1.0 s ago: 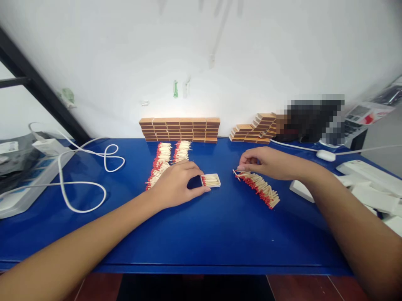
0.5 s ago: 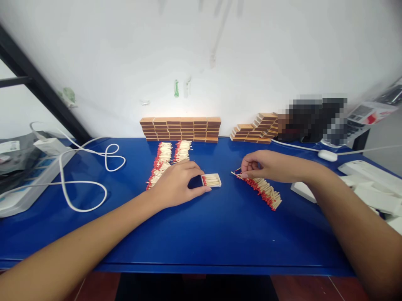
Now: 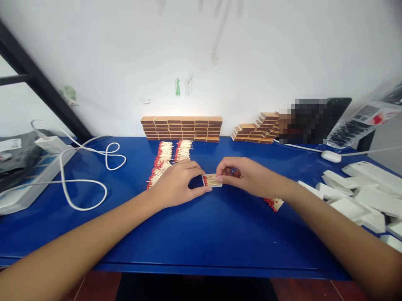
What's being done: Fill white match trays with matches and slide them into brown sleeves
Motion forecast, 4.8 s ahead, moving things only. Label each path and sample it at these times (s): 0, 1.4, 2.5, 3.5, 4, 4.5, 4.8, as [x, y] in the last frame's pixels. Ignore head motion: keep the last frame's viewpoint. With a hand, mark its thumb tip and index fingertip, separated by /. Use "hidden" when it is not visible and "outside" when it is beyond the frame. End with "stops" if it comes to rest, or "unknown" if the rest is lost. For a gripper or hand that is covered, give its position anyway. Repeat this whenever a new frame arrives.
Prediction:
red-tipped match: hidden hidden [248, 172] [246, 171] [243, 168] [243, 159] [231, 158]
right hand: [214, 178]/[220, 181] [239, 170]/[246, 171] [248, 168]/[250, 167] [246, 173]/[250, 172] [248, 170]/[250, 172] [243, 162]/[246, 163] [233, 161]/[236, 163]

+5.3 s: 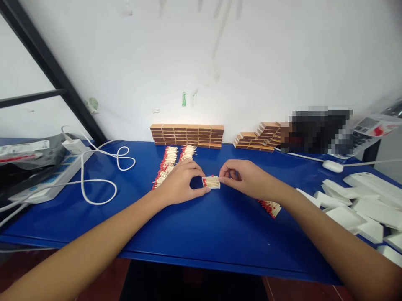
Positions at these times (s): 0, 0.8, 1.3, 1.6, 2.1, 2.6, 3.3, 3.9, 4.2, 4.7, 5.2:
red-tipped match: hidden hidden hidden hidden [244, 179] [241, 178] [240, 175] [226, 168] [213, 176] hidden hidden
right hand: [219, 178]/[222, 181] [231, 172]/[237, 175] [230, 171]/[236, 172] [238, 164]/[237, 163] [243, 178]/[245, 177] [241, 180]/[247, 180] [239, 178]/[244, 177] [227, 172]/[232, 174] [214, 178]/[218, 181] [231, 172]/[235, 174] [244, 183]/[249, 183]

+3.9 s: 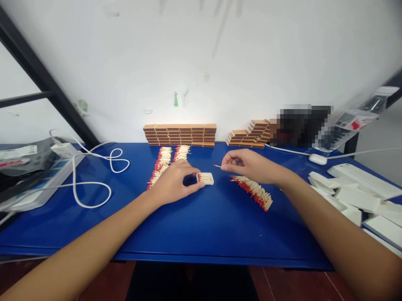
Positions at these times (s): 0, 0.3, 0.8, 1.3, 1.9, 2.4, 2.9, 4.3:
red-tipped match: [219, 166] [206, 175] hidden hidden hidden hidden hidden hidden
red-tipped matches: hidden hidden hidden [234, 176] [235, 177] [234, 175] [234, 175] [207, 179]
right hand: [219, 170]/[224, 172] [208, 176]/[211, 180] [223, 170]/[227, 172] [237, 179]/[241, 179] [240, 179]/[245, 180] [238, 180]/[241, 176] [234, 177]/[241, 176] [207, 182]/[212, 186]

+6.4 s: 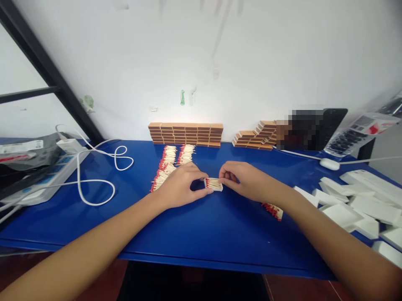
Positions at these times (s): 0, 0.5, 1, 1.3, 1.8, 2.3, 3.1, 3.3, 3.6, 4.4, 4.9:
white match tray: [214, 185] [214, 185] [213, 185] [213, 186] [213, 186] [213, 185] [212, 182] [211, 181] [208, 173] [204, 169] [204, 167]
brown matchbox sleeve: [268, 122] [268, 122] [268, 122] [268, 122] [268, 122] [268, 122] [251, 128] [248, 129] [244, 129] [220, 168] [218, 164]
left hand: [213, 191]/[211, 180] [213, 192]/[212, 182] [213, 192]/[210, 184] [211, 191]/[211, 184] [210, 191]/[210, 183] [210, 191]/[211, 183] [210, 188]/[208, 181] [209, 187]/[208, 179] [206, 179]/[204, 172] [201, 174]/[199, 168] [203, 173]/[202, 165]
right hand: [222, 179]/[223, 183] [220, 178]/[219, 183] [215, 184]/[206, 188] [217, 186]/[208, 191] [218, 183]/[211, 186] [215, 183]/[222, 187] [249, 136]/[249, 132] [248, 133]/[248, 132] [243, 133]/[243, 134] [221, 175]/[219, 166] [219, 170]/[218, 160]

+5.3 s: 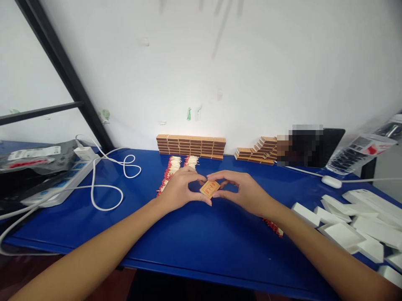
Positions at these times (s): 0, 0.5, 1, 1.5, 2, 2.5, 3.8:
brown matchbox sleeve: [210, 189] [230, 160] [227, 159] stops
white match tray: [305, 214] [305, 214] [305, 214] [305, 214] [305, 214] [308, 216] [231, 184]
pile of white match trays: [349, 226] [349, 226] [349, 226] [349, 226] [349, 226] [349, 226] [372, 240]
left hand: [211, 205]/[208, 183] [207, 186]/[208, 181] [208, 187]/[210, 184] [209, 190]/[211, 186] [208, 191]/[209, 187] [208, 191]/[210, 189] [212, 197]/[216, 191]
right hand: [213, 193]/[206, 181] [233, 163]/[234, 160] [231, 163]/[229, 163] [229, 164]/[224, 164] [281, 168]/[286, 171] [287, 208]/[291, 202] [387, 261]/outside

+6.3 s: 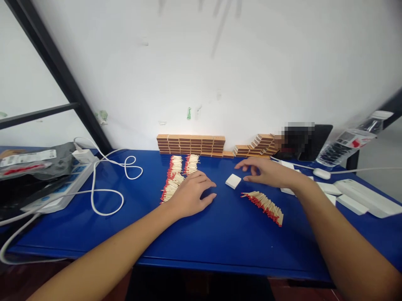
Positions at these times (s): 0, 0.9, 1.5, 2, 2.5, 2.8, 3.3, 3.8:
white match tray: [233, 181] [219, 192] [217, 191] [218, 191] [217, 190] stops
red-tipped matches: hidden [247, 194] [251, 191] [242, 187] [234, 182] [220, 186] [217, 186] [217, 184]
left hand: [216, 195]/[217, 188] [215, 197]/[216, 196] [215, 197]/[218, 182] [216, 196]/[218, 183] [215, 195]/[217, 183] [216, 196]/[218, 180] [217, 195]/[218, 177] [216, 195]/[217, 176]
right hand: [243, 180]/[236, 171] [253, 196]/[250, 193] [250, 194]/[258, 196] [242, 186]/[247, 190] [232, 182]/[234, 184] [224, 184]/[223, 189] [220, 187]/[218, 190] [220, 184]/[217, 186]

